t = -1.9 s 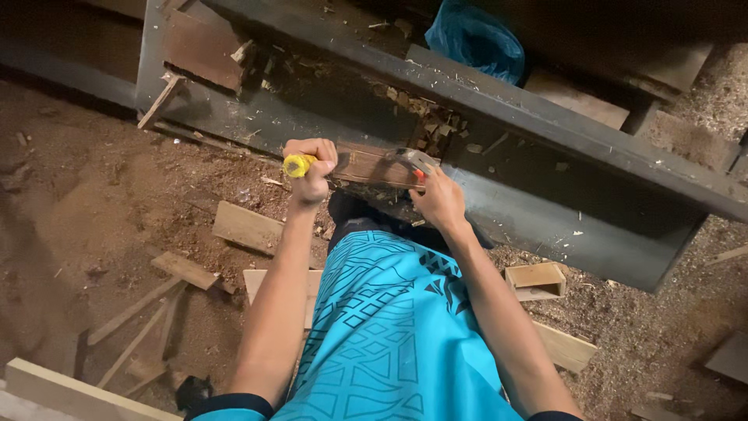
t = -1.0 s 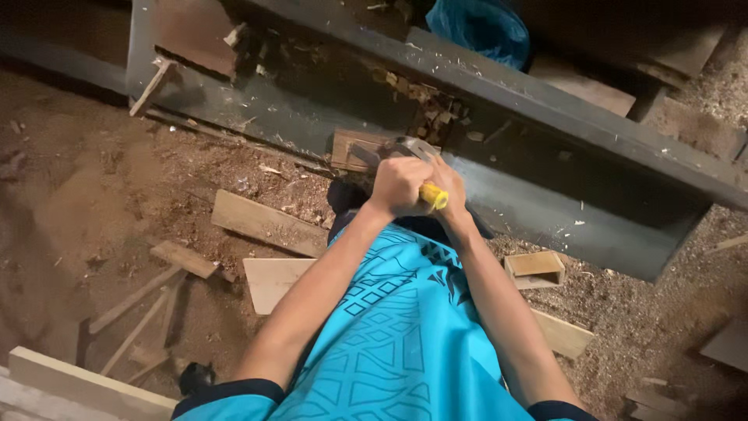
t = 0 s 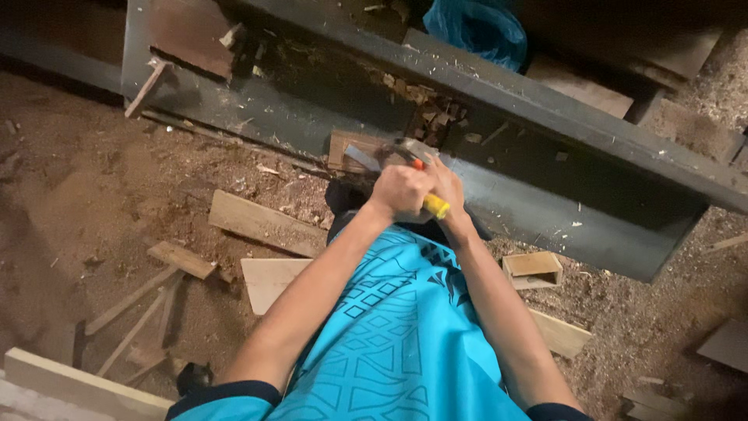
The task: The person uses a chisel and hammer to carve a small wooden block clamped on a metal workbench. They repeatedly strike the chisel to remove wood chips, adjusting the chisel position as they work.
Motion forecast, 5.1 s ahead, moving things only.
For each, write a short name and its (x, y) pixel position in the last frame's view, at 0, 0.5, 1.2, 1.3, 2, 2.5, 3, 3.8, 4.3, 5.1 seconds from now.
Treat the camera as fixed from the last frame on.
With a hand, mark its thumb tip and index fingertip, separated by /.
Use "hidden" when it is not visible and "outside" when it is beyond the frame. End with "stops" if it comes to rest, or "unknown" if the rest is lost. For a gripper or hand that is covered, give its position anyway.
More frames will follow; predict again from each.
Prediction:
yellow-handled chisel: (430, 203) (427, 187) (439, 158) (438, 160) (423, 147) (428, 146) (416, 145) (409, 154) (401, 150) (423, 165)
claw hammer: (417, 161) (419, 153) hidden hidden hidden hidden (457, 146) (497, 185) (483, 179) (537, 190)
left hand: (435, 200)/(432, 185) (433, 187)/(425, 179) (445, 159)/(428, 156) (443, 163)/(428, 156) (430, 145)/(415, 144) (433, 147)/(417, 144) (429, 146)/(410, 145) (413, 148)/(404, 154) (415, 145)/(399, 148) (429, 166)/(418, 158)
right hand: (421, 169)/(419, 155) (416, 187)/(417, 159) (414, 178)/(422, 164) (414, 176)/(422, 162) (416, 180)/(421, 168) (419, 177)/(426, 165) (443, 150)/(443, 152) (488, 188)/(476, 182) (468, 183)/(466, 196) (524, 197)/(507, 203)

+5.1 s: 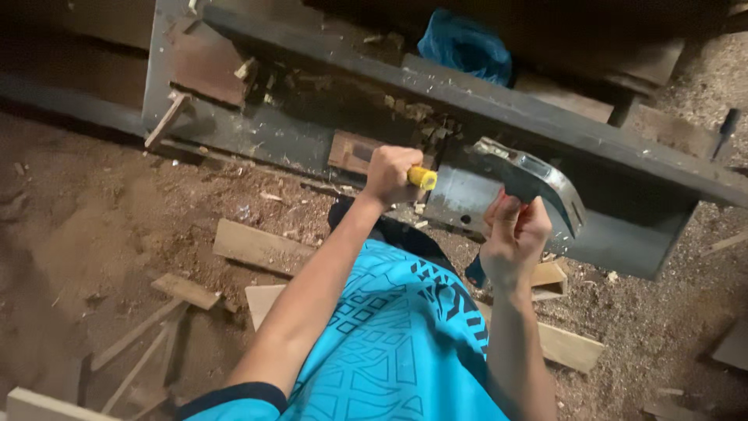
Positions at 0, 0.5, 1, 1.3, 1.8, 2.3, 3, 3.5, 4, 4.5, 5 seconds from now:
yellow-handled chisel: (417, 177) (416, 171) (416, 177) (415, 174) (418, 173) (411, 167) (413, 166) (418, 173) (414, 173) (406, 165) (415, 165)
claw hammer: (522, 189) (512, 190) (517, 192) (518, 191) (516, 188) (519, 192) (518, 190) (518, 191) (515, 193) (510, 191) (505, 189)
left hand: (423, 177)/(412, 170) (418, 168)/(405, 169) (419, 177)/(411, 172) (417, 175)/(408, 170) (419, 171)/(410, 171) (418, 167)/(406, 167) (417, 164)/(405, 163) (422, 169)/(410, 171) (417, 171)/(410, 167) (415, 161)/(399, 165) (422, 163)/(407, 164)
right hand: (511, 195)/(496, 204) (499, 200)/(487, 213) (505, 201)/(493, 209) (508, 201)/(494, 211) (506, 200)/(490, 214) (508, 205)/(493, 213) (505, 203)/(491, 210) (506, 203)/(491, 211) (503, 206)/(489, 212) (497, 202)/(485, 214) (495, 201)/(483, 211)

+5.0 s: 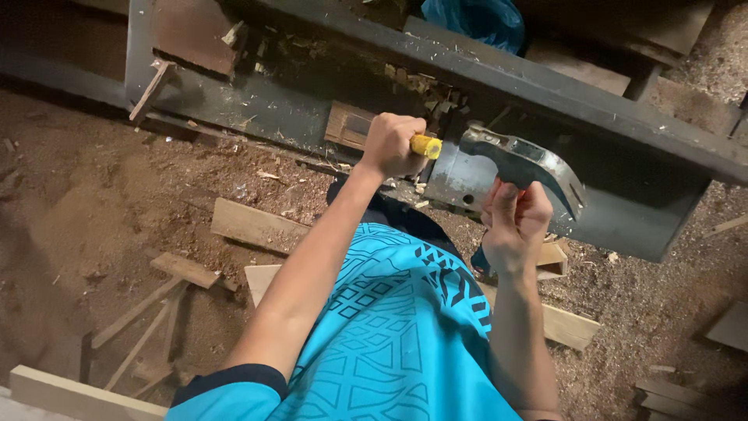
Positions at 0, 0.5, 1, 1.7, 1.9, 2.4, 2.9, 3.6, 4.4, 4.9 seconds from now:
yellow-handled chisel: (421, 145) (402, 126) (405, 135) (391, 124) (389, 124) (392, 123) (388, 112) (386, 116) stops
claw hammer: (519, 173) (502, 182) (492, 179) (515, 188) (451, 163) (526, 205) (458, 156) (457, 157) (516, 205) (433, 163)
left hand: (428, 143)/(413, 144) (418, 128)/(398, 130) (410, 138)/(401, 133) (404, 124)/(386, 124) (401, 127)/(387, 125) (407, 130)/(387, 132) (403, 127)/(388, 124) (400, 122)/(384, 124) (401, 117)/(380, 124) (400, 119)/(378, 119)
right hand: (507, 186)/(494, 196) (490, 192)/(482, 212) (478, 185)/(464, 184) (483, 189)/(469, 186) (454, 188)/(442, 186) (480, 194)/(463, 193) (447, 175)/(440, 177) (452, 173)/(444, 186) (475, 197)/(462, 196) (443, 190)/(439, 196)

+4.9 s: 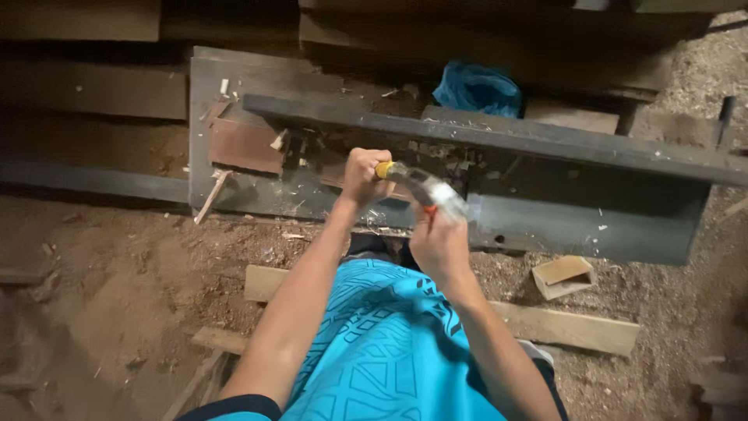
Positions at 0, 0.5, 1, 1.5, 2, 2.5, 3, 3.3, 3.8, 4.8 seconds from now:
yellow-handled chisel: (382, 170) (376, 171) (378, 169) (373, 160) (378, 165) (374, 158) (377, 151) (376, 151) (366, 158) (363, 167)
claw hammer: (431, 201) (497, 208) (446, 199) (473, 178) (549, 202) (434, 186) (422, 180) (431, 180) (424, 188) (411, 193)
left hand: (396, 168)/(378, 171) (388, 167)/(374, 170) (388, 165)/(375, 167) (388, 160)/(371, 164) (390, 161)/(374, 164) (389, 154)/(382, 163) (387, 158)/(369, 157) (385, 161)/(370, 157) (370, 156)/(364, 160) (371, 164)/(358, 167)
right hand: (444, 223)/(442, 228) (447, 207)/(445, 200) (435, 212)/(433, 205) (443, 195)/(435, 197) (514, 206)/(505, 213) (432, 191)/(432, 206) (422, 186)/(419, 183) (424, 193)/(423, 194) (420, 194)/(415, 188) (410, 195)/(414, 206)

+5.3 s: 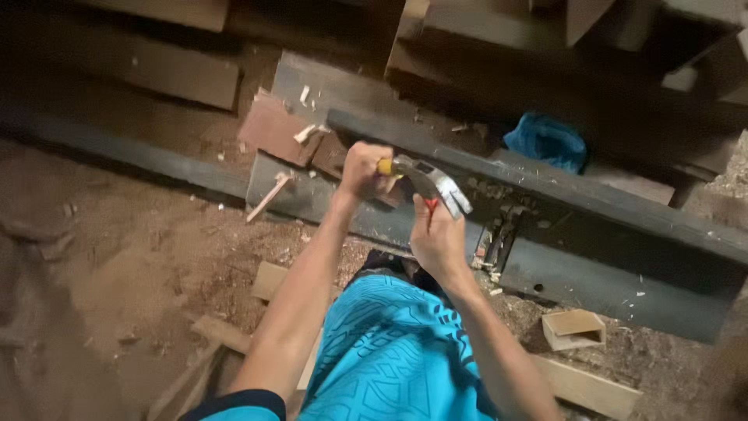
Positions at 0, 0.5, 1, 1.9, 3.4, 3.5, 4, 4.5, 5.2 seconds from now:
yellow-handled chisel: (385, 166) (378, 162) (372, 155) (335, 201) (263, 189) (260, 188) (245, 179) (276, 179) (254, 175)
claw hammer: (432, 196) (421, 196) (415, 186) (386, 167) (413, 195) (422, 199) (448, 212) (462, 213) (421, 192)
small carved wooden block: (359, 171) (359, 171) (359, 171) (352, 161) (379, 196) (384, 198) (388, 197) (395, 184) (382, 179)
left hand: (394, 163)/(382, 164) (387, 165)/(371, 163) (382, 153)/(368, 156) (348, 201)/(332, 199) (292, 182)/(286, 194) (288, 181)/(285, 192) (278, 173)/(273, 183) (306, 178)/(303, 187) (289, 166)/(285, 178)
right hand: (434, 194)/(436, 211) (421, 204)/(414, 212) (408, 194)/(404, 203) (380, 188)/(397, 159) (397, 216)/(406, 186) (403, 225)/(416, 198) (401, 230)/(421, 185) (410, 220)/(440, 190) (402, 205)/(422, 159)

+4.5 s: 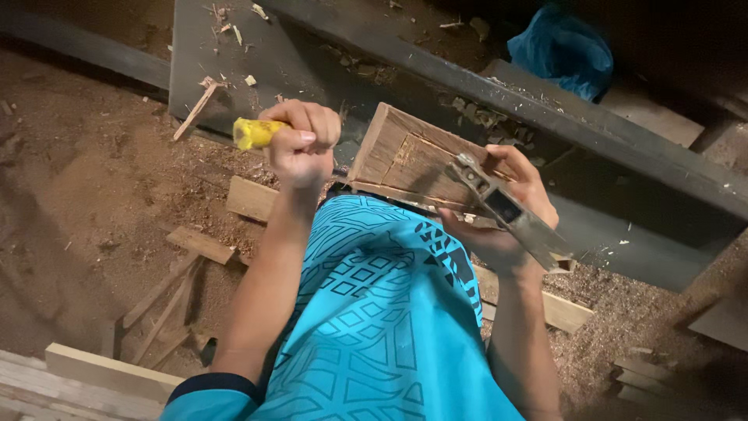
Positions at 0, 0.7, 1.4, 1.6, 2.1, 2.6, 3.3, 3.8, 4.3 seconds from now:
yellow-handled chisel: (263, 133) (233, 121) (302, 108) (307, 109) (326, 112) (399, 128) (420, 119) (418, 121) (422, 124)
claw hammer: (503, 210) (442, 149) (441, 137) (440, 136) (438, 136) (509, 141) (597, 231) (469, 175) (505, 206)
small carved wooden block: (423, 163) (398, 131) (390, 132) (390, 128) (393, 125) (429, 183) stops
left hand: (303, 135)/(299, 144) (279, 110)/(274, 125) (338, 102)/(330, 116) (343, 108)/(332, 121) (361, 112)/(352, 125) (419, 130)/(402, 133) (439, 127)/(422, 132) (439, 120)/(420, 131) (441, 119)/(430, 127)
right hand: (435, 207)/(479, 177) (417, 162)/(450, 107) (415, 154)/(439, 124) (410, 153)/(436, 130) (417, 153)/(435, 128) (487, 150)/(482, 134) (500, 227)/(496, 213) (470, 185)/(481, 170) (491, 223)/(494, 204)

